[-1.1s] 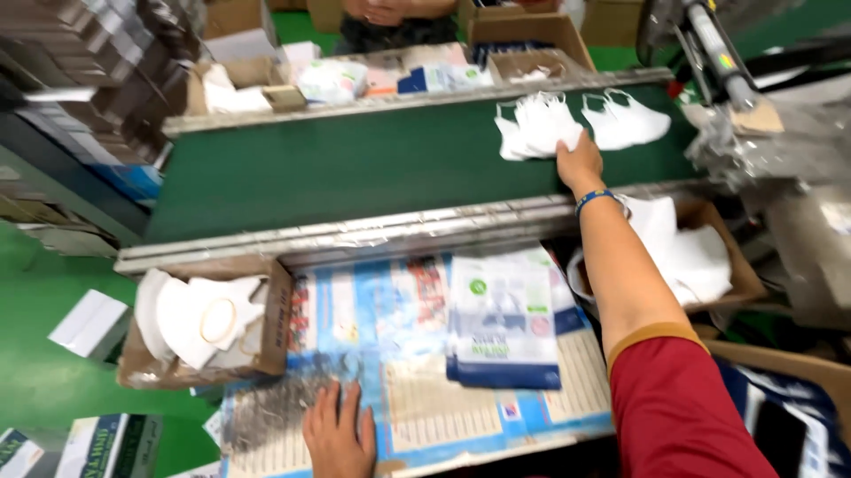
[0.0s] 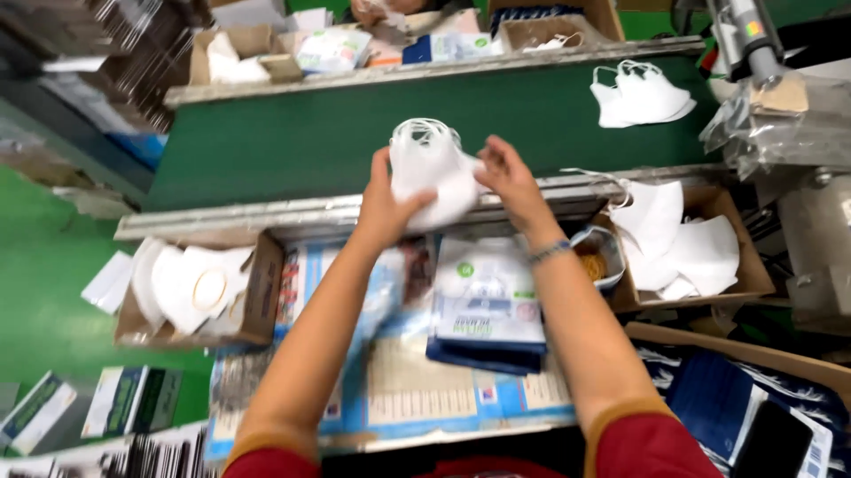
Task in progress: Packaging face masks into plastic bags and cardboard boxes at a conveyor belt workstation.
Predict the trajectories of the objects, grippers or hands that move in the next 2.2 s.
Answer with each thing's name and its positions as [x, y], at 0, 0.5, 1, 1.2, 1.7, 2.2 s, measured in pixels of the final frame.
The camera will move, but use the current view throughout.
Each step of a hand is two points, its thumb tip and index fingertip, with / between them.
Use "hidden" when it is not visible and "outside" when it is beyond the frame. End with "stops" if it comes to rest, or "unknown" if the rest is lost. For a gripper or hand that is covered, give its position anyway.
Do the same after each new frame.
stack of white face masks: [433, 175] [392, 362] [414, 362] [416, 408] [497, 422] [501, 397]
left hand: [433, 195]/[397, 151] [389, 360]/[377, 319] [372, 393]/[367, 327] [380, 434]/[392, 402] [502, 412]/[508, 367] [483, 397]/[496, 362]
right hand: [480, 174]/[485, 142] [399, 370]/[390, 315] [439, 381]/[428, 355] [472, 378]/[458, 350] [514, 344]/[511, 332] [507, 319]/[493, 316]

